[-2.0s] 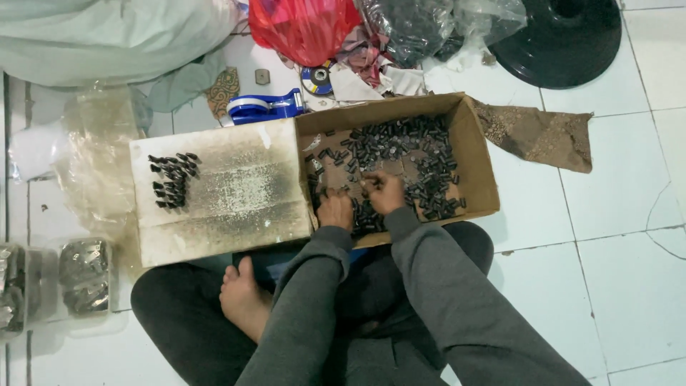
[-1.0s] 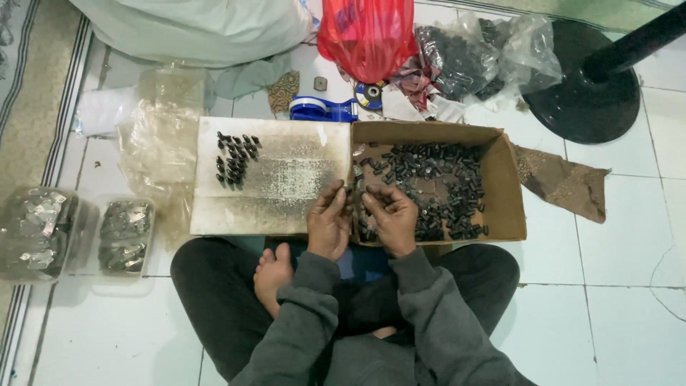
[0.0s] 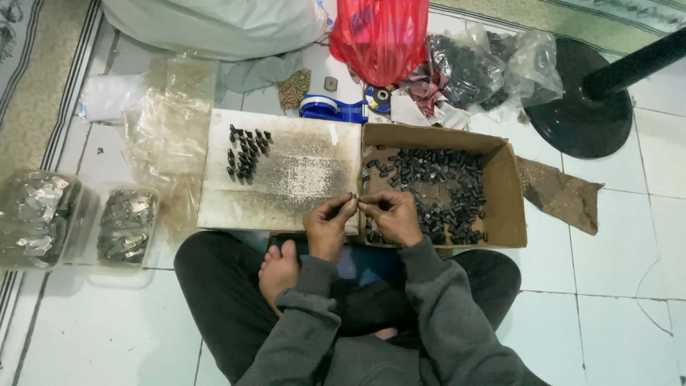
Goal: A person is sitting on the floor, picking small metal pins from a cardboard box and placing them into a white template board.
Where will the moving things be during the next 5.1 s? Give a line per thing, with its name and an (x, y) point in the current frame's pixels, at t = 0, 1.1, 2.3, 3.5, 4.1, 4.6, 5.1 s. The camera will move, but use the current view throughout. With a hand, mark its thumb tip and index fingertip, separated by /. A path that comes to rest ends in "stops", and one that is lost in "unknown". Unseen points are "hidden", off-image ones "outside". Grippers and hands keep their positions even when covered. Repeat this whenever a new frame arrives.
small black metal pin: (356, 198) (271, 163) hidden hidden hidden hidden hidden
left hand: (355, 204)/(347, 197) (274, 188)/(270, 185) (376, 195)/(379, 188) (390, 220)/(398, 202) (379, 233)/(377, 209) (376, 220)/(373, 199) (378, 217)/(379, 207)
right hand: (364, 203)/(362, 199) (289, 170)/(290, 166) (395, 172)/(400, 168) (399, 224)/(397, 219) (398, 226)/(418, 199) (396, 218)/(388, 202) (411, 212)/(409, 203)

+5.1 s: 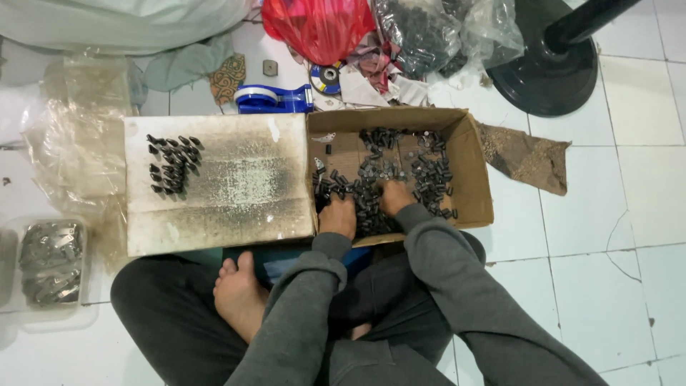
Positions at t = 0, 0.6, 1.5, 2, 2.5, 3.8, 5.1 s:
small black metal pin: hidden (383, 186) (325, 200) (309, 206) (309, 209) (251, 200) (206, 184)
left hand: (345, 212)/(346, 199) (357, 186)/(350, 183) (294, 209)/(290, 201) (299, 213)/(292, 207) (303, 217)/(294, 211) (247, 209)/(240, 203) (222, 214)/(230, 217)
right hand: (381, 200)/(378, 189) (386, 189)/(387, 187) (331, 207)/(327, 197) (320, 211)/(324, 202) (318, 210)/(319, 204) (261, 203)/(262, 197) (225, 204)/(244, 201)

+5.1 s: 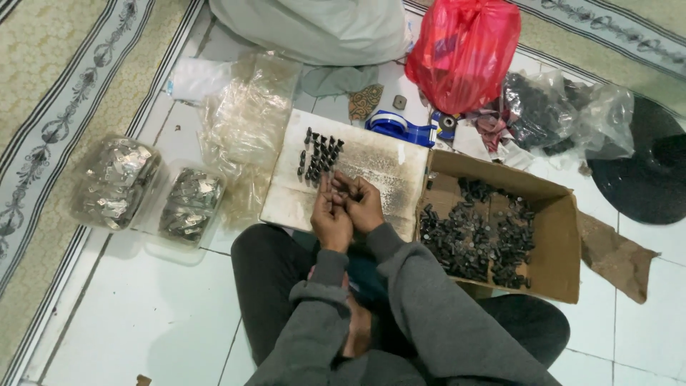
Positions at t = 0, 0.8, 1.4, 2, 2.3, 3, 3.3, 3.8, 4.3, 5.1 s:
small black metal pin: hidden hidden hidden (468, 226) (446, 226) (432, 229) (433, 231) (427, 232) (426, 232) (341, 183)
left hand: (333, 202)/(340, 206) (428, 245)/(422, 232) (419, 242)/(416, 246) (446, 230)/(438, 220) (426, 229)/(426, 221) (426, 231)/(422, 225) (428, 234)/(425, 228) (423, 233)/(420, 229) (425, 238)/(422, 234) (342, 206)/(347, 197)
right hand: (336, 195)/(354, 197) (458, 245)/(457, 239) (460, 235)/(463, 237) (469, 230)/(475, 225) (447, 231)/(452, 224) (439, 234)/(443, 227) (443, 238)/(441, 233) (432, 240)/(433, 232) (427, 239)/(429, 231) (352, 202)/(362, 204)

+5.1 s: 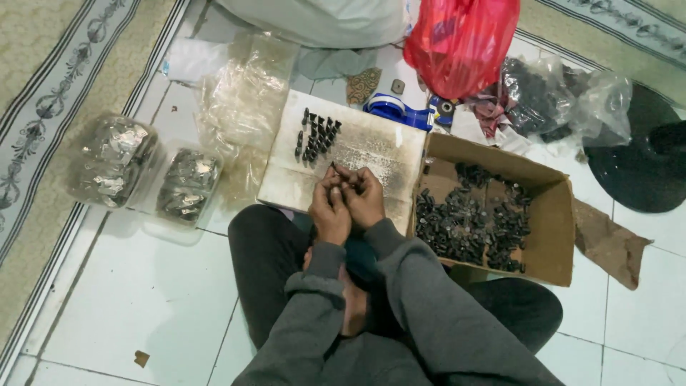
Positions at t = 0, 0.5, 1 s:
right hand: (343, 185)/(352, 187) (329, 178)/(345, 180) (329, 180)/(344, 182)

